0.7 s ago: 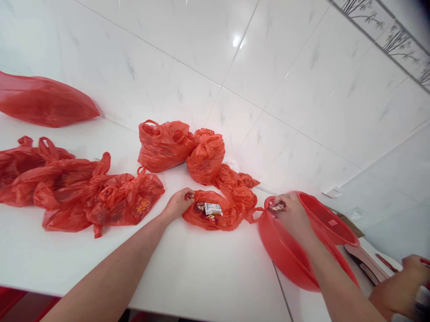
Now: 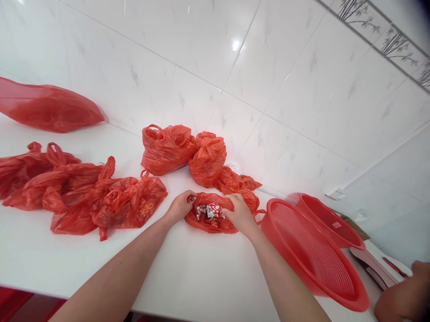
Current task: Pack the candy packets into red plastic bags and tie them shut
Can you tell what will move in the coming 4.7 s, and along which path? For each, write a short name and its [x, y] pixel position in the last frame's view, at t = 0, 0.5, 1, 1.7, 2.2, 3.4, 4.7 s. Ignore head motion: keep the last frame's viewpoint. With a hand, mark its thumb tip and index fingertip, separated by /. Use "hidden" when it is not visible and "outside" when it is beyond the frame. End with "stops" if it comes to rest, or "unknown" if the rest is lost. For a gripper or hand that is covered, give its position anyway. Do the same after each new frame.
red plastic bag: [211, 216] [212, 213] [215, 214] [214, 215] [220, 211] [224, 211] [216, 225]
left hand: [194, 202]/[197, 198] [195, 202]/[196, 197] [198, 202]/[198, 197] [198, 200]/[199, 185] [207, 179]/[202, 172] [206, 183]/[207, 183] [207, 196]/[209, 195]
right hand: [225, 209]/[224, 198] [286, 259]/[286, 248] [296, 273]/[288, 258] [238, 219]/[245, 213] [256, 204]/[253, 207] [247, 204]/[238, 198] [237, 203]/[236, 213]

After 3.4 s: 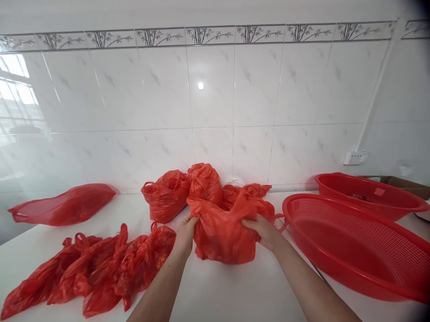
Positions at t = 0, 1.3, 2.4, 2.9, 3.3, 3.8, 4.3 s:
red plastic bag: [225, 234] [229, 252] [232, 261] [231, 259] [231, 260] [237, 258] [238, 256]
left hand: [201, 215]/[203, 214] [211, 225]/[214, 222] [227, 235]/[220, 217] [217, 235]/[226, 232] [216, 233]/[222, 231] [228, 242]/[235, 240] [228, 239]/[229, 243]
right hand: [242, 219]/[235, 215] [242, 219]/[245, 230] [227, 229]/[228, 232] [237, 221]/[231, 229] [230, 236]/[230, 227] [241, 230]/[236, 227] [245, 223]/[242, 221]

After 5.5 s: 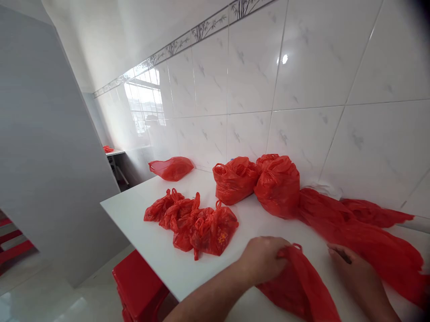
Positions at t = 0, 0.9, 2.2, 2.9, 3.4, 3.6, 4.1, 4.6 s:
red plastic bag: [299, 286] [180, 198] [175, 196] hidden hidden hidden hidden hidden
red plastic bag: [376, 250] [376, 250] [376, 250] [380, 243] [338, 228] [285, 236] [287, 228] [316, 248]
pile of tied red candy bags: [191, 221] [191, 221] [181, 215] [191, 209] stops
left hand: [286, 262]/[298, 255] [187, 198]/[184, 190] [188, 233]/[190, 210] [246, 231]/[249, 222] [292, 237]/[292, 231] [267, 219]/[265, 209] [257, 217]/[254, 215] [312, 283]/[314, 281]
right hand: [331, 251]/[329, 248] [331, 250]/[328, 248] [330, 251]/[326, 249] [369, 249]/[395, 237] [353, 252]/[343, 248] [303, 248]/[295, 247] [358, 251]/[360, 242] [319, 241]/[309, 240]

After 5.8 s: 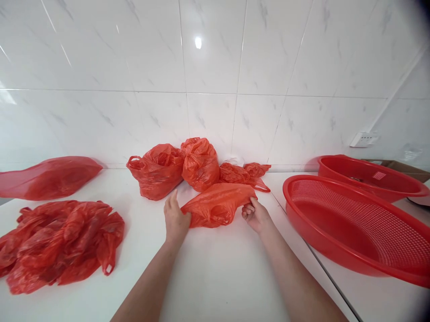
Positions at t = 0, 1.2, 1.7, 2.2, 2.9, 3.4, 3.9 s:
red plastic bag: [216, 205] [218, 201] [223, 210] [213, 215] [213, 226] [219, 224] [219, 225]
left hand: [189, 210]/[179, 191] [189, 204]/[190, 200] [196, 208]/[202, 205] [177, 202]/[166, 195] [202, 239]/[209, 216] [203, 220]/[205, 212] [220, 231]/[218, 213]
right hand: [248, 195]/[252, 203] [254, 197]/[254, 195] [225, 212]/[224, 212] [220, 233]/[219, 216] [233, 205]/[231, 214] [241, 205]/[236, 211] [231, 215]/[230, 209]

